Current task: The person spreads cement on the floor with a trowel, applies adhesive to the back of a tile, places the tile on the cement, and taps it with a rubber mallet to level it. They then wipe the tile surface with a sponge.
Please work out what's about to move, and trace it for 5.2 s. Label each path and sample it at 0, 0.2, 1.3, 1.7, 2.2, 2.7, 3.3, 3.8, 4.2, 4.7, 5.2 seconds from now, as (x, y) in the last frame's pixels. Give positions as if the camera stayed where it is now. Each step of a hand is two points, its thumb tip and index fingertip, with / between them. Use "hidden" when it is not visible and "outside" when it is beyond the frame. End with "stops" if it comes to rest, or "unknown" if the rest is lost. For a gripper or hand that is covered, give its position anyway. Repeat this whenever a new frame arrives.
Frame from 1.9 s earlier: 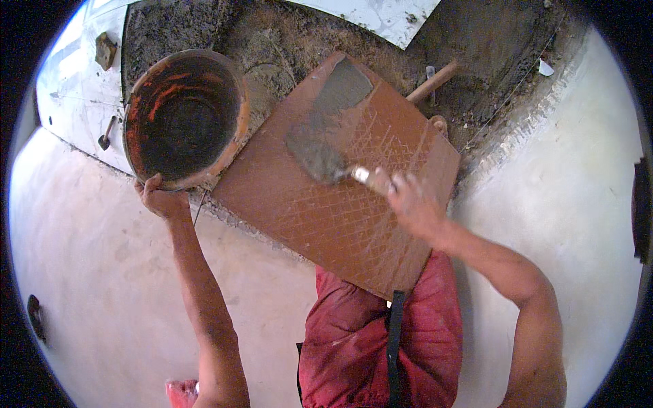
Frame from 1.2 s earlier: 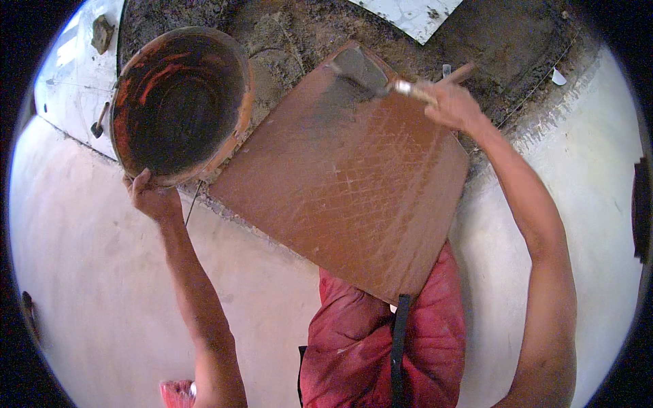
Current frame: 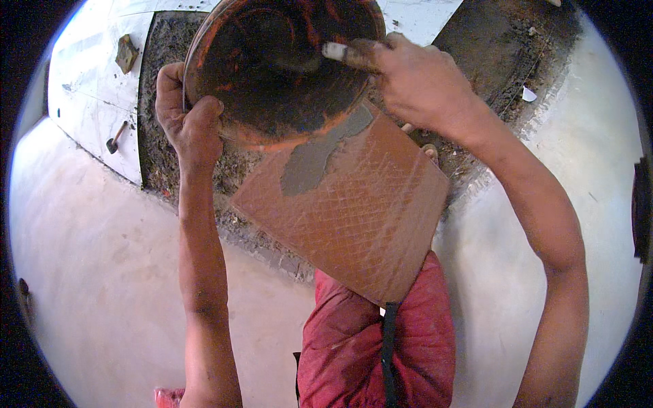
orange bucket: (283, 63) (293, 55) (322, 46) (352, 58) (351, 87) (257, 72) (228, 111) (215, 118) (212, 126) (175, 120) (191, 133)
wooden-handled trowel: (329, 51) (314, 51) (357, 78) (395, 52) (352, 89) (397, 143) (389, 186) (410, 123) (370, 166) (343, 227) (339, 236)
left hand: (212, 96)/(198, 71) (223, 81)/(212, 56) (247, 56)/(249, 34) (295, 51)/(289, 14) (270, 37)/outside (188, 96)/(176, 70) (174, 163)/(161, 147) (162, 177)/(150, 160) (162, 182)/(150, 163) (148, 184)/(134, 172) (155, 182)/(139, 172)
right hand: (377, 70)/(365, 42) (328, 66)/(330, 60) (381, 106)/(380, 83) (434, 85)/(418, 62) (384, 125)/(378, 93) (442, 179)/(431, 154) (419, 204)/(416, 187) (435, 140)/(426, 120) (405, 181)/(390, 159) (399, 225)/(375, 207) (387, 246)/(367, 228)

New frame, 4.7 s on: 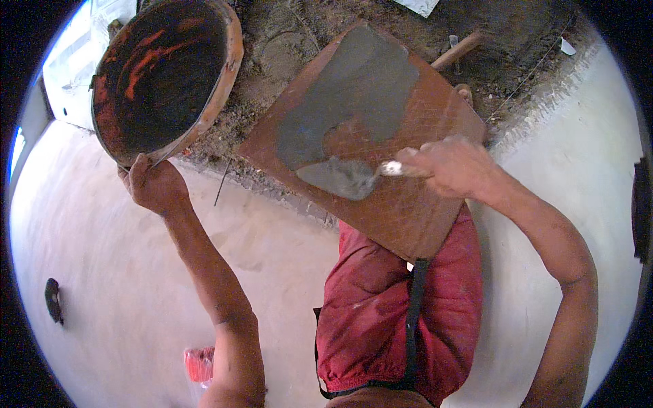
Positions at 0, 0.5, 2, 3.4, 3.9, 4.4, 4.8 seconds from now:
orange bucket: (166, 82) (185, 90) outside hidden hidden hidden hidden
wooden-handled trowel: (367, 173) (363, 183) outside outside outside outside outside
left hand: (148, 153)/(131, 144) (152, 149)/(137, 144) (184, 56)/(156, 56) (190, 17)/(155, 4) outside outside outside
right hand: (431, 173)/(403, 151) (416, 196)/(394, 174) (431, 36)/outside (502, 85)/(476, 11) (516, 45)/outside (497, 42)/outside (491, 46)/outside

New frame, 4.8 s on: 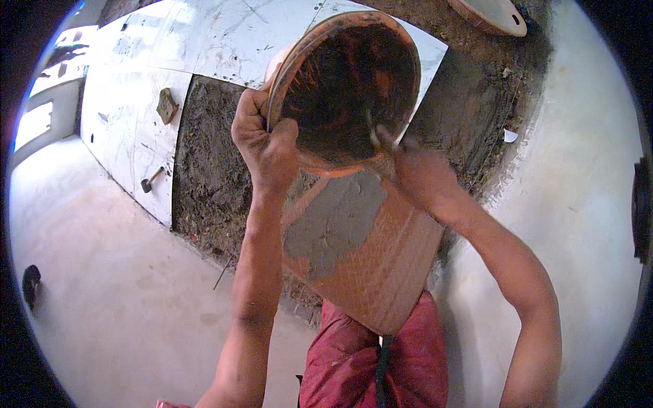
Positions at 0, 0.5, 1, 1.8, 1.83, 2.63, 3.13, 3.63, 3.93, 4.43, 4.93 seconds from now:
orange bucket: (343, 92) (358, 103) (387, 116) (346, 130) (344, 129) (258, 172) (205, 209) (201, 216) (213, 212) (232, 221) (206, 231)
wooden-handled trowel: (374, 135) (387, 136) (413, 111) (382, 174) (393, 183) (439, 255) (452, 221) (443, 243) (429, 287) (417, 348) (436, 240)
left hand: (285, 124)/(275, 122) (295, 126)/(286, 123) (342, 129)/(345, 97) (300, 141)/(291, 122) (293, 144)/(283, 127) (220, 200)/(209, 196) (186, 244)/(177, 236) (189, 258)/(180, 247) (192, 247)/(195, 242) (216, 253)/(220, 247) (191, 264)/(196, 258)
right hand: (393, 159)/(384, 122) (412, 168)/(398, 138) (438, 135)/(427, 116) (431, 210)/(421, 180) (443, 214)/(433, 186) (458, 274)/(453, 263) (466, 231)/(466, 230) (466, 245)/(460, 237) (457, 286)/(452, 280) (451, 347)/(446, 338) (455, 251)/(449, 244)

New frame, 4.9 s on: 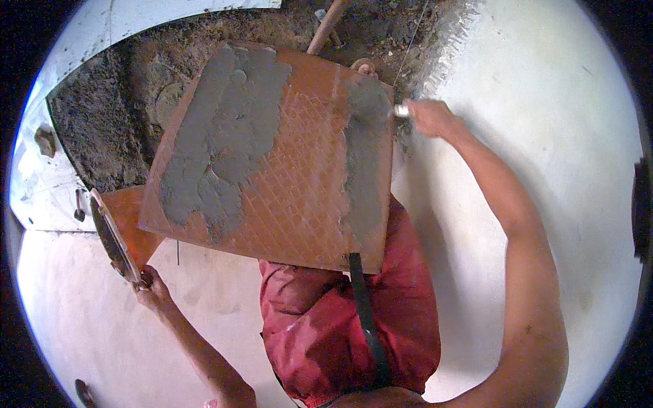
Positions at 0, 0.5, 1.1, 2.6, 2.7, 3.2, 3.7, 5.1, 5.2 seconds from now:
orange bucket: (124, 233) (138, 239) (133, 238) (64, 164) (64, 154) hidden hidden hidden hidden
wooden-handled trowel: (390, 109) (407, 130) (373, 242) (170, 125) (132, 113) hidden (26, 166) hidden hidden
left hand: (133, 276)/(133, 267) (139, 280)/(140, 274) (128, 282)/(129, 274) (76, 243)/(58, 244) (72, 239)/(53, 241) unknown
right hand: (421, 119)/(410, 110) (445, 137)/(436, 131) (414, 262)/(408, 247) (248, 191)/(225, 122) (200, 148)/(157, 83) (62, 176)/(33, 133) unknown

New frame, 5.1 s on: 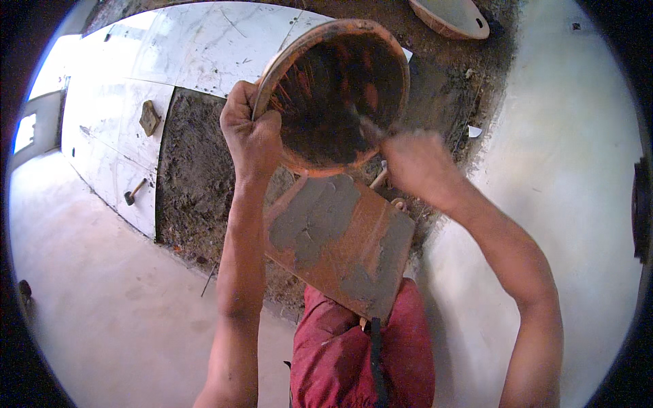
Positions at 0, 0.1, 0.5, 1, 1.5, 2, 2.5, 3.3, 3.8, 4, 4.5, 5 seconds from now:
orange bucket: (333, 97) (336, 97) (330, 97) (324, 98) (322, 88) (342, 97) (344, 93) (322, 108) (232, 168) (204, 198) (188, 213) (178, 225)
wooden-handled trowel: (363, 124) (362, 80) (355, 75) (369, 124) (370, 136) (366, 74) (401, 74) (322, 111) (408, 212) (394, 213) (387, 208) (396, 249)
left hand: (268, 111)/(261, 109) (271, 110)/(264, 107) (267, 109)/(261, 107) (259, 109)/(254, 110) (258, 103)/(261, 95) (266, 99)/(263, 100) (301, 88)/(294, 79) (237, 61)/(233, 43) (177, 201)/(167, 196) (158, 234)/(149, 230) (152, 254)/(140, 244) (145, 264)/(135, 255)
right hand: (397, 148)/(371, 114) (398, 137)/(373, 100) (394, 122)/(367, 86) (390, 145)/(368, 114) (387, 157)/(375, 123) (392, 129)/(369, 93) (430, 101)/(411, 70) (360, 160)/(349, 121) (430, 216)/(426, 207) (409, 224)/(406, 221) (407, 216)/(401, 209) (420, 252)/(412, 247)

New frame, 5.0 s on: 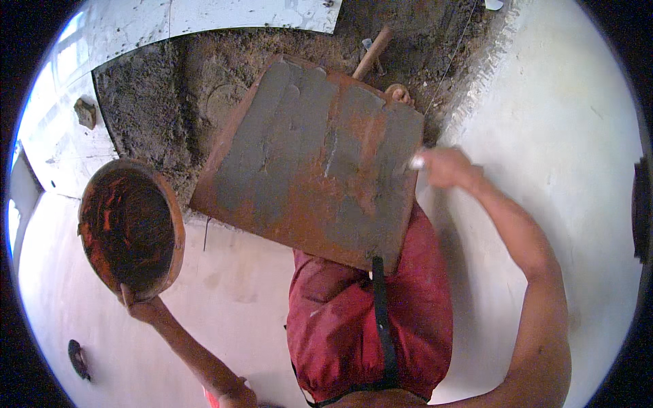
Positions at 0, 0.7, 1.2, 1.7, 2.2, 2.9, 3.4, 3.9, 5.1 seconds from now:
orange bucket: (132, 231) (149, 237) (159, 239) (157, 234) (149, 199) outside hidden hidden hidden
wooden-handled trowel: (400, 163) (335, 227) (343, 219) (408, 201) (410, 218) outside hidden hidden hidden
left hand: (128, 284)/(118, 277) (141, 286)/(135, 273) (154, 285)/(151, 273) (156, 285)/(155, 274) (167, 250)/(160, 249) outside (195, 174)/(198, 165) (241, 175)/(244, 168) (220, 186)/(229, 177)
right hand: (432, 169)/(421, 159) (386, 231)/(371, 214) (391, 219)/(385, 205) (409, 227)/(406, 209) (422, 245)/(422, 218) (460, 45)/(464, 34) (417, 157)/(428, 146) (429, 157)/(431, 148) (449, 151)/(447, 140)

